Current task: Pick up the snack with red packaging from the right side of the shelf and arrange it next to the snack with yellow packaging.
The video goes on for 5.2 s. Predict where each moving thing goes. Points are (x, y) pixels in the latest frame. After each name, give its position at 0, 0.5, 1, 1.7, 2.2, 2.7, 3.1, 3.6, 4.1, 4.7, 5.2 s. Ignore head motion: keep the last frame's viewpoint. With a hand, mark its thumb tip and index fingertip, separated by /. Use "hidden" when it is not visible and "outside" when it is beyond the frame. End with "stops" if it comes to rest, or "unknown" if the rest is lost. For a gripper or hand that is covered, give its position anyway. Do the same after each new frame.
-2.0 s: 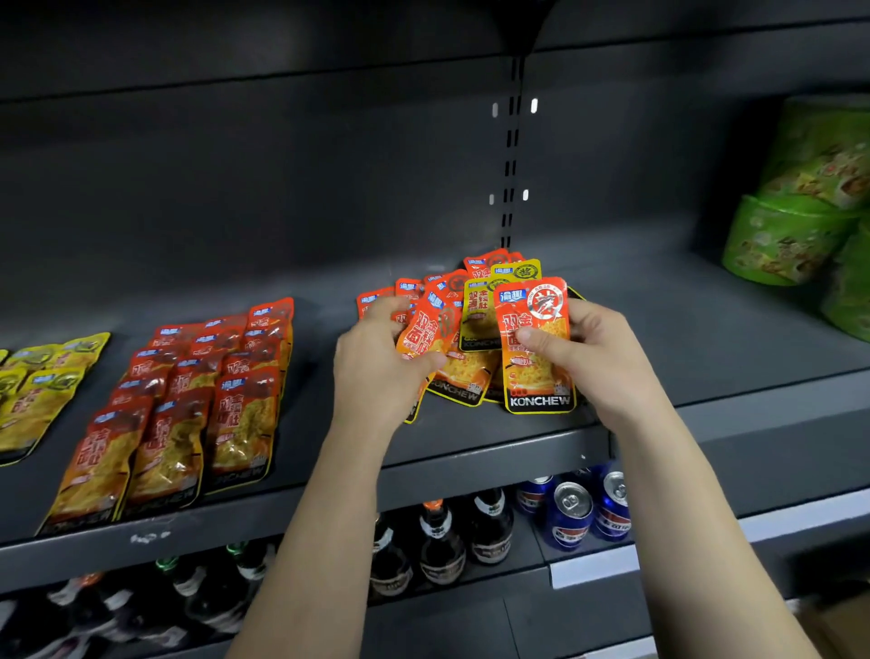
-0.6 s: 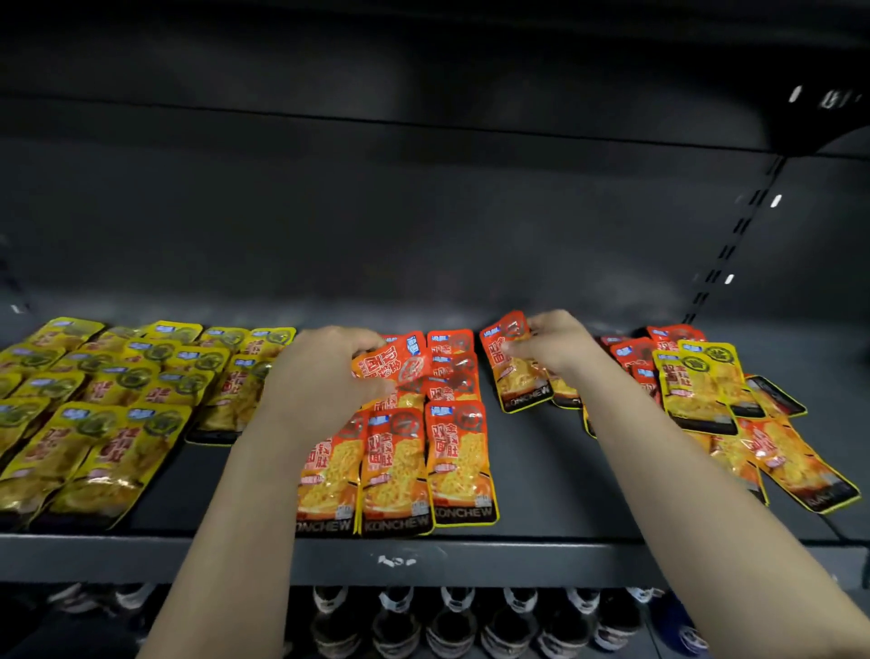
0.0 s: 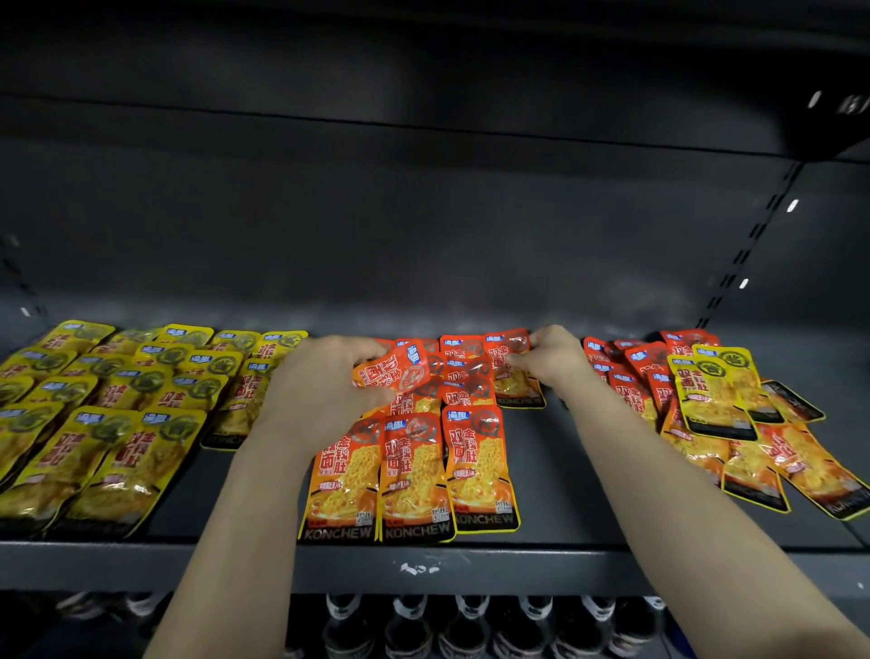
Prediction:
red snack packet: (514, 368) (507, 349) stops
red snack packet: (383, 375) (391, 375) (517, 374) (532, 397) (526, 404) stops
yellow snack packet: (711, 397) (711, 397) (711, 397) (711, 397) (711, 397) (711, 397) (711, 397) (707, 399) (703, 386) (844, 417) outside
left hand: (399, 391)/(386, 350) (413, 388)/(404, 369) (527, 361)/(519, 342) (414, 385)/(410, 367) (417, 384)/(414, 367) (512, 389)/(510, 371) (682, 401)/(676, 383) (738, 391)/(690, 360) (733, 390)/(689, 340) (849, 409)/(821, 386) (770, 378)/(694, 366)
right hand: (502, 355)/(518, 362) (514, 336)/(546, 323) (502, 388)/(500, 340) (520, 384)/(529, 377) (515, 392)/(547, 369) (612, 386)/(624, 387) (762, 423)/(776, 423) (826, 440)/(834, 441) (828, 428)/(839, 436) outside outside

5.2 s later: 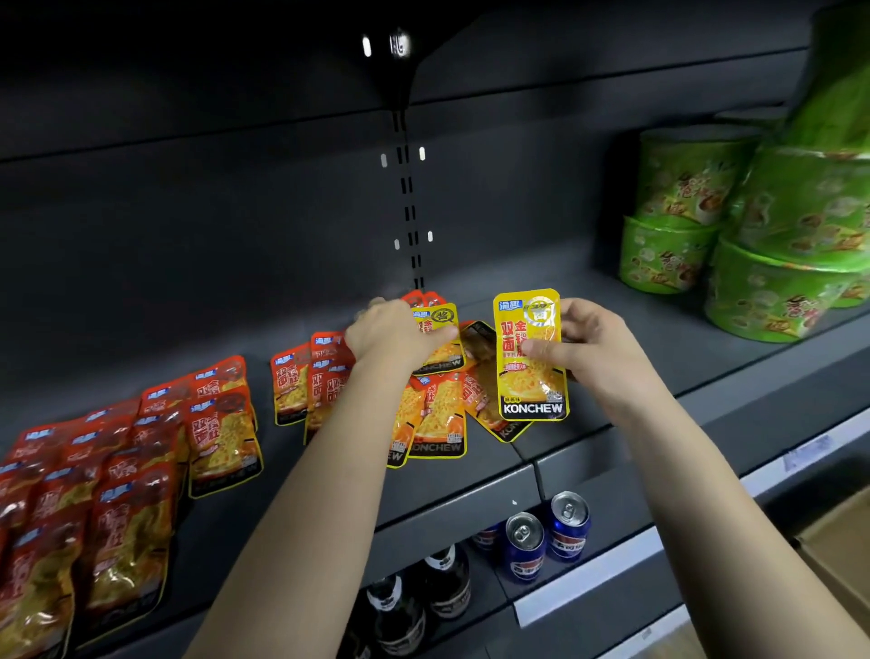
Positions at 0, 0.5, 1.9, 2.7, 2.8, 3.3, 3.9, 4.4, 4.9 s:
yellow snack packet: (530, 355) (535, 357) outside outside outside outside outside outside outside
yellow snack packet: (438, 338) (433, 338) outside outside outside outside outside outside outside
left hand: (457, 323)/(402, 332) (451, 336)/(402, 316) outside outside outside outside outside outside outside
right hand: (519, 349)/(528, 321) (524, 354)/(533, 326) outside outside outside outside outside outside outside

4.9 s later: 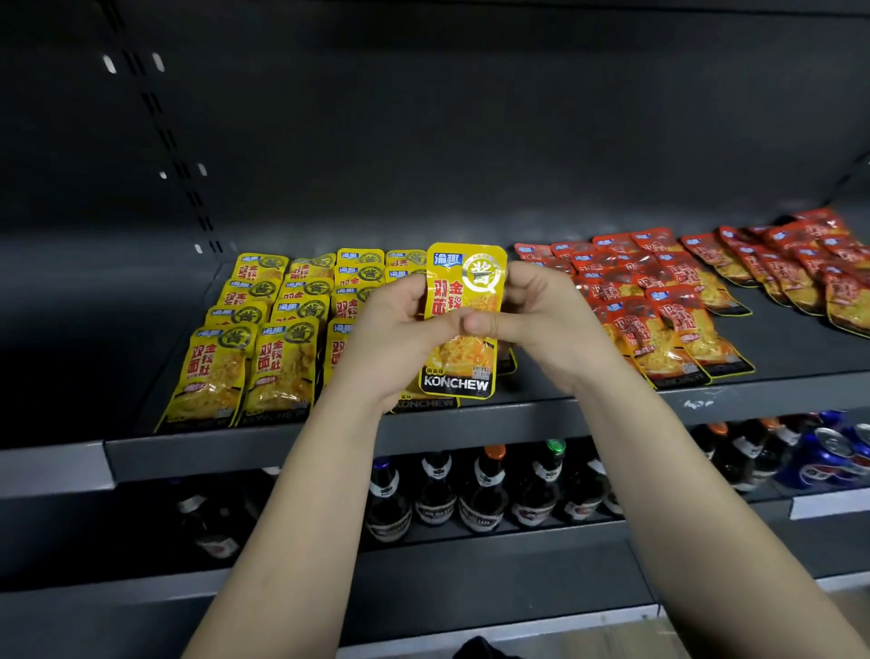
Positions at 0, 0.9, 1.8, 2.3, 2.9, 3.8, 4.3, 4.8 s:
yellow snack packet: (462, 321) (487, 349) (480, 346) stops
red snack packet: (719, 258) (719, 258) (719, 258) (719, 258) (719, 258) (724, 264) (706, 262) (722, 234)
left hand: (468, 316)/(464, 300) (350, 325)/(339, 303) (482, 317)/(476, 288) (698, 326)/(689, 297) (787, 292)/(769, 268) (769, 243)/(740, 236) (762, 267)/(706, 228) (749, 231)/(737, 200)
right hand: (461, 329)/(461, 289) (480, 349)/(499, 344) (570, 323)/(573, 309) (771, 342)/(769, 324) (866, 310)/(862, 295) (867, 266)/(861, 257) outside outside

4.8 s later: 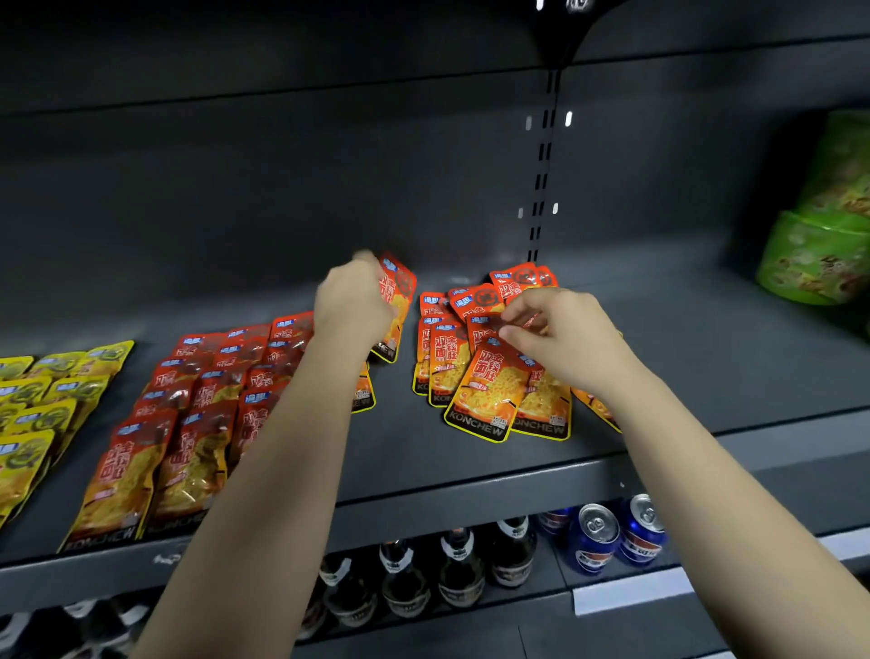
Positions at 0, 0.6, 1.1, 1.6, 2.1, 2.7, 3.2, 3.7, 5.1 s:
red snack packet: (390, 307) (512, 318) (550, 327) (555, 334) (488, 329) (381, 363) (340, 388) (343, 394) (328, 376)
red snack packet: (489, 389) (489, 389) (489, 389) (479, 377) (335, 332) (217, 366) (187, 374) (199, 376) (346, 414)
left hand: (388, 308)/(372, 274) (490, 304)/(477, 310) (515, 379)/(470, 360) (513, 377)/(470, 346) (351, 336)/(330, 326) (220, 367)/(202, 346) (200, 375)/(182, 353) (208, 373)/(190, 360) (219, 403)/(218, 388)
right hand: (502, 330)/(503, 322) (504, 315)/(498, 310) (539, 322)/(534, 313) (541, 328)/(539, 321) (469, 333)/(492, 338) (366, 363)/(371, 369) (329, 382)/(333, 369) (327, 396)/(355, 377) (332, 407)/(340, 380)

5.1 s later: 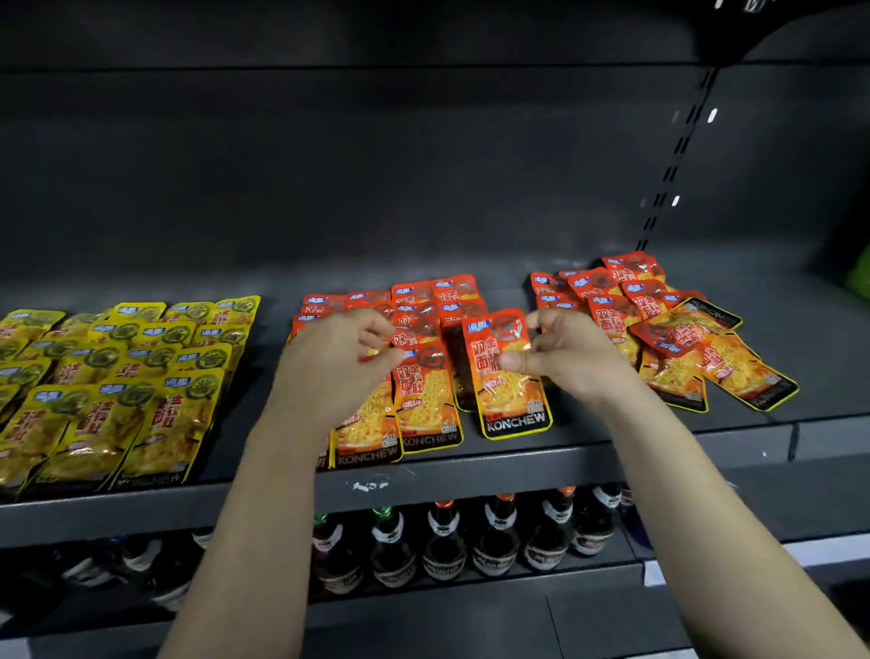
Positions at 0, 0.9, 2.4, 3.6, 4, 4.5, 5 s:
red snack packet: (506, 374) (489, 399) (497, 394) stops
red snack packet: (578, 333) (578, 333) (588, 334) (649, 269) (724, 290) (744, 294) (757, 300)
red snack packet: (563, 340) (563, 340) (563, 340) (563, 340) (563, 340) (585, 347) (579, 343)
left hand: (404, 353)/(399, 339) (390, 357)/(385, 347) (588, 333)/(551, 304) (597, 254)/(588, 231) (618, 272)/(622, 281) (620, 339)/(588, 337) (612, 343)/(585, 324)
right hand: (496, 366)/(503, 342) (477, 392)/(497, 372) (660, 316)/(673, 318) (663, 297)/(655, 293) (675, 290)/(662, 283) (688, 292)/(674, 287) (688, 299)/(678, 292)

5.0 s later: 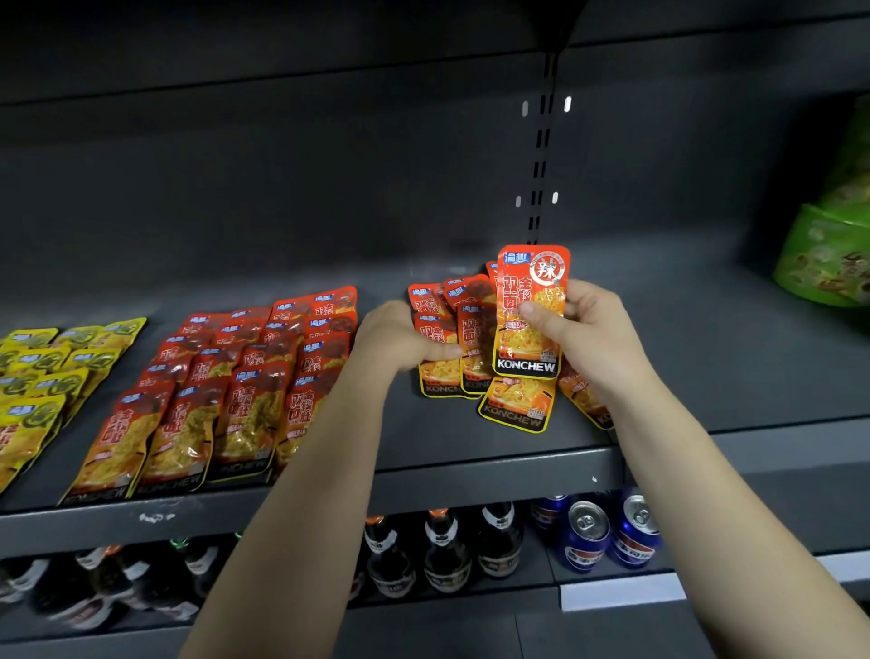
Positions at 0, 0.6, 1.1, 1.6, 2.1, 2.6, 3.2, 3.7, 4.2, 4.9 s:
red snack packet: (530, 311) (486, 303) (361, 289) (320, 303) (325, 306) (224, 287) (224, 287) (224, 287) (224, 287) hidden
red snack packet: (438, 356) (377, 323) (280, 286) (268, 288) (279, 289) (289, 289) (393, 316) (387, 331) (393, 344) (379, 330)
left hand: (465, 355)/(440, 336) (387, 307)/(383, 296) (277, 280)/(274, 271) (271, 281)/(262, 273) (279, 281)/(266, 271) (286, 268)/(279, 262) (296, 287)/(294, 282) (289, 306)/(286, 296) (304, 307)/(302, 299) (467, 311)/(477, 292)
right hand: (521, 306)/(518, 300) (502, 299)/(505, 293) (426, 284)/(436, 288) (385, 297)/(405, 295) (390, 302)/(403, 301) (347, 235)/(347, 267) (374, 305)/(395, 294) (377, 320)/(408, 322) (373, 330)/(408, 295) (542, 340)/(562, 332)

